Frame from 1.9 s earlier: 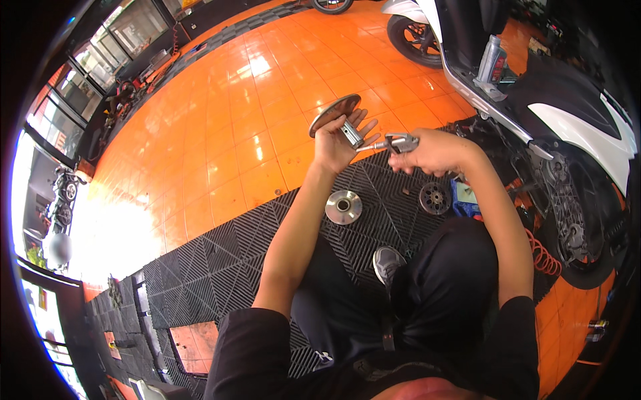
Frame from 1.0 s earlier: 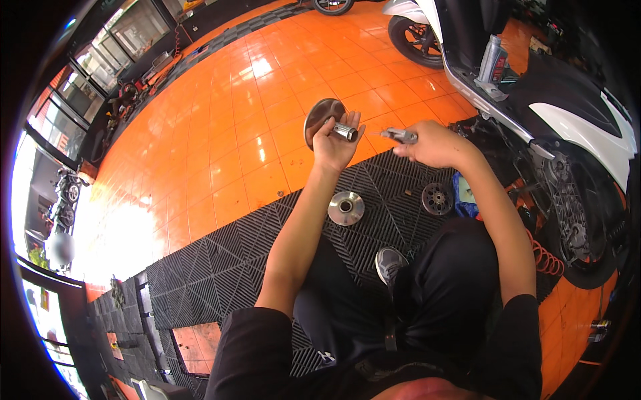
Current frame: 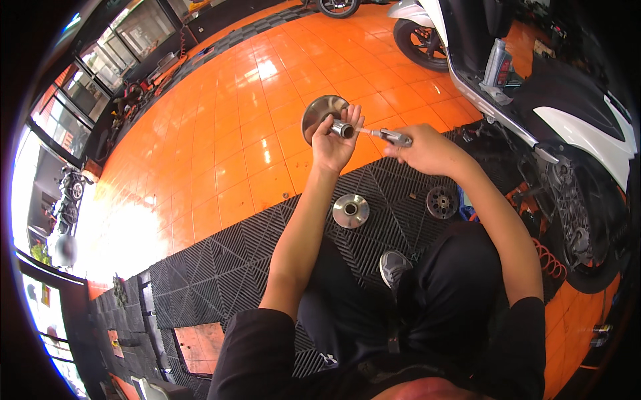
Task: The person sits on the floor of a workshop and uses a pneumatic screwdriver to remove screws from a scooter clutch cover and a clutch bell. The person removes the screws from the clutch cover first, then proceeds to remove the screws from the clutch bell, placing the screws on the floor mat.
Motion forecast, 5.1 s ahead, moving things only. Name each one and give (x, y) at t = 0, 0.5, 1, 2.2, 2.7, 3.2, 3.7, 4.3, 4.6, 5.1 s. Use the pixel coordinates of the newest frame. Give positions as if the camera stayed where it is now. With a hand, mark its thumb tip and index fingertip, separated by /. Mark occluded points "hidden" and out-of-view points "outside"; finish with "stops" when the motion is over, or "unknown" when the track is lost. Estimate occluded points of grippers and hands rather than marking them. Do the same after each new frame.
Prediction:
steel pulley disc with shaft: (329, 121) (338, 120) (342, 123) (346, 119) (346, 119) (370, 119) (342, 117) (378, 134) (373, 131) (340, 126)
silver pneumatic air gun: (395, 138) (397, 134) (405, 130) (407, 134) (405, 140) (429, 110) (432, 129) (410, 136) (425, 124) (426, 131)
left hand: (329, 116)/(343, 108) (345, 116)/(354, 110) (350, 118)/(360, 115) (359, 123)/(356, 124) (356, 123)/(356, 123) (368, 132)/(363, 116) (348, 122)/(341, 110) (376, 128)/(397, 131) (375, 127)/(389, 128) (351, 120)/(364, 113)
right hand: (388, 149)/(396, 149) (390, 154)/(399, 155) (397, 145)/(410, 148) (398, 150)/(409, 149) (397, 152)/(406, 150) (413, 119)/(417, 117) (416, 142)/(422, 142) (398, 150)/(406, 137) (409, 137)/(417, 130) (411, 146)/(426, 147)

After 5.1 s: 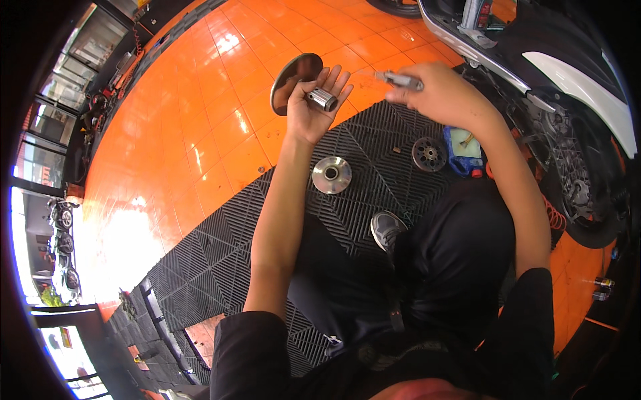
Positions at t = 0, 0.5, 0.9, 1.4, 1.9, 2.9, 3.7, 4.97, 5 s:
steel pulley disc with shaft: (301, 88) (317, 85) (320, 86) (381, 120) (378, 130) (503, 318) (457, 358) hidden hidden
silver pneumatic air gun: (403, 81) (403, 80) (404, 82) (408, 155) (418, 172) (436, 209) (436, 209) (440, 232) (440, 230)
orange coiled air hose: (553, 214) (553, 217) (541, 200) (506, 216) (507, 216) (507, 216) (507, 216) (513, 246) (514, 244)
left hand: (313, 80)/(328, 69) (327, 87)/(353, 72) (333, 86)/(350, 73) (395, 118)/(404, 110) (391, 125)/(395, 118) (410, 154)/(418, 165) (407, 165)/(416, 170) (431, 180)/(431, 141) (432, 181)/(432, 142)
right hand: (386, 101)/(406, 100) (390, 98)/(411, 96) (392, 99)/(411, 101) (403, 161)/(417, 144) (392, 159)/(404, 144) (507, 322)/(493, 330) (467, 335)/(479, 338) (441, 239)/(442, 224) (442, 238)/(444, 223)

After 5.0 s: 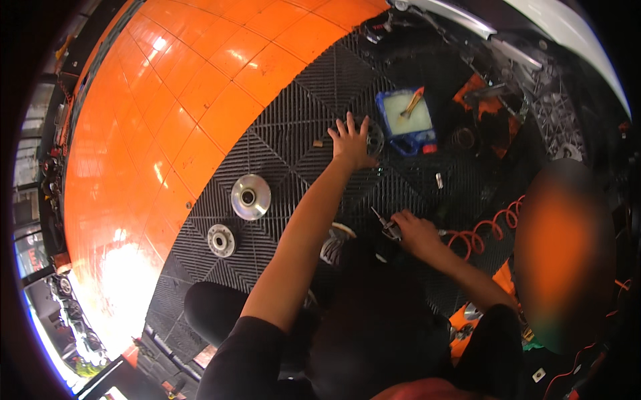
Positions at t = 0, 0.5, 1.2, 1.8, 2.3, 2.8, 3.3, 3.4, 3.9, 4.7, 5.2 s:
silver pneumatic air gun: (391, 229) (385, 174) (148, 172) (154, 178) (159, 179) (175, 197) (171, 196) (163, 189) (166, 202) (170, 183) (177, 157)
dark perforated clutch bell: (373, 137) (277, 108) (132, 157) (129, 164) (144, 164) (145, 163) (141, 158) (142, 158) (142, 156) (131, 163) (125, 169)
orange coiled air hose: (487, 232) (509, 221) (413, 173) (403, 177) (400, 177) (391, 177) (382, 176) (380, 176) (386, 177) (394, 179) (387, 173)
left hand: (373, 164)/(365, 115) (314, 121)/(251, 95) (167, 123)/(128, 147) (157, 127)/(126, 151) (126, 154)/(160, 135) (122, 162)/(162, 121) (124, 159)/(154, 117) (126, 159)/(154, 117) (126, 161)/(156, 116) (120, 171)/(143, 122) (120, 172)/(138, 128)
right hand: (395, 238)/(394, 220) (370, 193)/(389, 174) (150, 197)/(180, 161) (156, 204)/(194, 176) (158, 204)/(195, 179) (171, 213)/(200, 182) (174, 211)/(196, 181) (174, 210)/(195, 180) (169, 215)/(179, 184) (172, 205)/(203, 173) (176, 190)/(211, 160)

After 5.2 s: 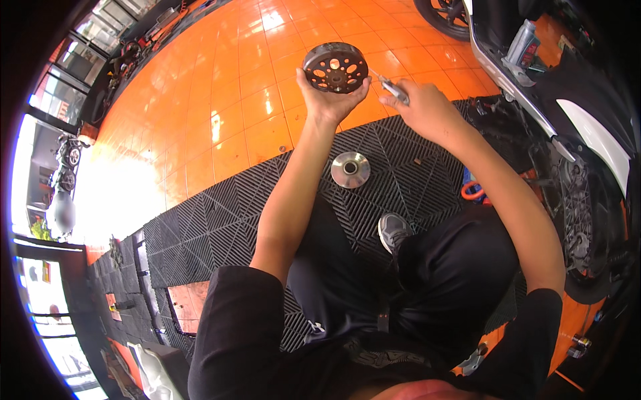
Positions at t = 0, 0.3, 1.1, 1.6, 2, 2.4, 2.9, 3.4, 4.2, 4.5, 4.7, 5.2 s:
silver pneumatic air gun: (396, 92) (388, 106) (370, 107) (371, 103) (373, 102) (371, 102) (371, 90) (401, 89) (405, 94) (412, 90) (417, 88) (403, 86)
dark perforated clutch bell: (335, 69) (333, 67) (340, 66) (346, 68) (344, 69) (344, 71) (345, 71) (339, 79) (352, 85) (346, 83) (349, 78) (342, 76)
orange coiled air hose: (472, 190) (475, 196) (465, 193) (465, 192) (560, 269) (560, 264) (560, 264) (559, 265) (488, 194) (511, 214) (526, 229) (559, 266)
left hand: (299, 70)/(338, 58) (301, 70)/(337, 55) (294, 73)/(347, 59) (303, 70)/(350, 58) (299, 72)/(352, 59) (300, 71)/(352, 59) (306, 73)/(351, 60) (299, 72)/(340, 72) (316, 63)/(349, 72) (307, 67)/(347, 69) (305, 64)/(351, 59) (299, 63)/(344, 54)
right hand: (379, 108)/(401, 112) (377, 112)/(398, 115) (364, 118)/(374, 110) (364, 118)/(374, 107) (368, 114)/(379, 108) (363, 112)/(381, 108) (361, 103)/(379, 99) (384, 99)/(408, 114) (391, 103)/(409, 112) (396, 98)/(412, 108) (398, 93)/(412, 105) (382, 104)/(399, 112)

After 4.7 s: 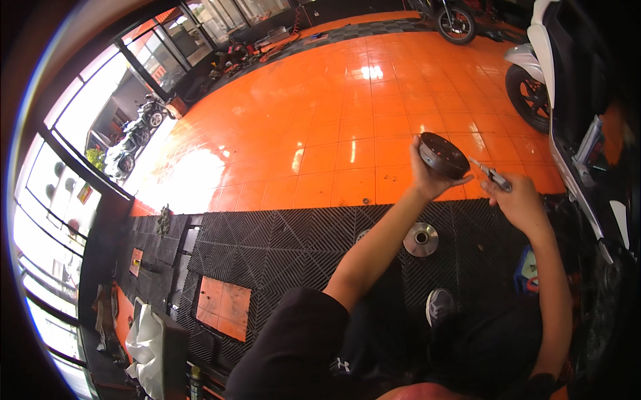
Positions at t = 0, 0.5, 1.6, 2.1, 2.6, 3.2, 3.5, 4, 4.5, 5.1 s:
silver pneumatic air gun: (498, 180) (487, 176) (477, 170) (479, 174) (489, 174) (479, 183) (478, 186) (480, 188) (481, 190) (483, 193)
dark perforated clutch bell: (444, 156) (439, 154) (450, 164) (450, 163) (456, 172) (446, 159) (446, 157) (444, 156) stops
orange coiled air hose: (554, 316) (573, 351) (574, 349) (574, 350) (574, 347) (575, 346) (575, 344) (575, 351) (575, 344) (572, 330)
left hand: (411, 134)/(448, 139) (408, 132)/(444, 134) (420, 135)/(454, 145) (419, 136)/(453, 144) (431, 140)/(461, 151) (420, 136)/(445, 137) (417, 135)/(445, 136) (413, 134)/(443, 136) stops
right hand: (483, 182)/(490, 194) (468, 189)/(479, 198) (460, 178)/(472, 191) (464, 175)/(472, 185) (470, 181)/(481, 192) (461, 190)/(471, 205) (460, 195)/(472, 206) (462, 201)/(478, 212) (466, 202)/(480, 214) (472, 204)/(489, 218)

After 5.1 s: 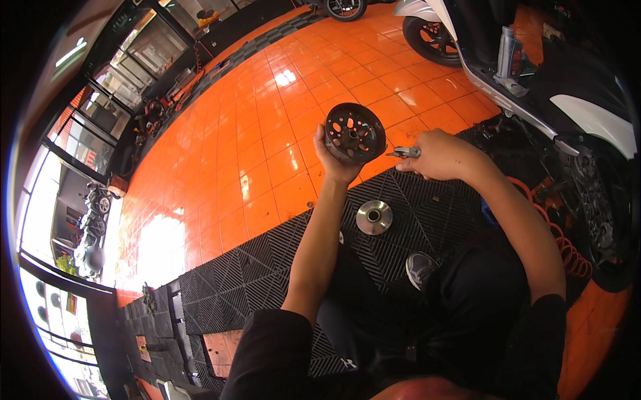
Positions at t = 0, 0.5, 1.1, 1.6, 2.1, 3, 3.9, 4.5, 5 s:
silver pneumatic air gun: (406, 152) (404, 153) (411, 145) (419, 143) (423, 133) (428, 124) (431, 118) (427, 120) (416, 124)
dark perforated clutch bell: (355, 133) (353, 133) (354, 134) (359, 134) (363, 134) (368, 140) (372, 143) (374, 146) (379, 150)
orange coiled air hose: (563, 244) (570, 259) (565, 249) (573, 264) stops
left hand: (315, 127)/(346, 113) (313, 127)/(344, 114) (315, 127)/(346, 114) (319, 126)/(347, 114) (323, 125)/(352, 113) (327, 126)/(361, 117) unknown
right hand: (397, 168)/(423, 173) (392, 168)/(417, 175) (401, 163)/(425, 169) (405, 153)/(427, 164) (408, 140)/(428, 154) (413, 136)/(430, 148) (414, 134)/(434, 144) (407, 133)/(429, 144) (400, 139)/(425, 147)

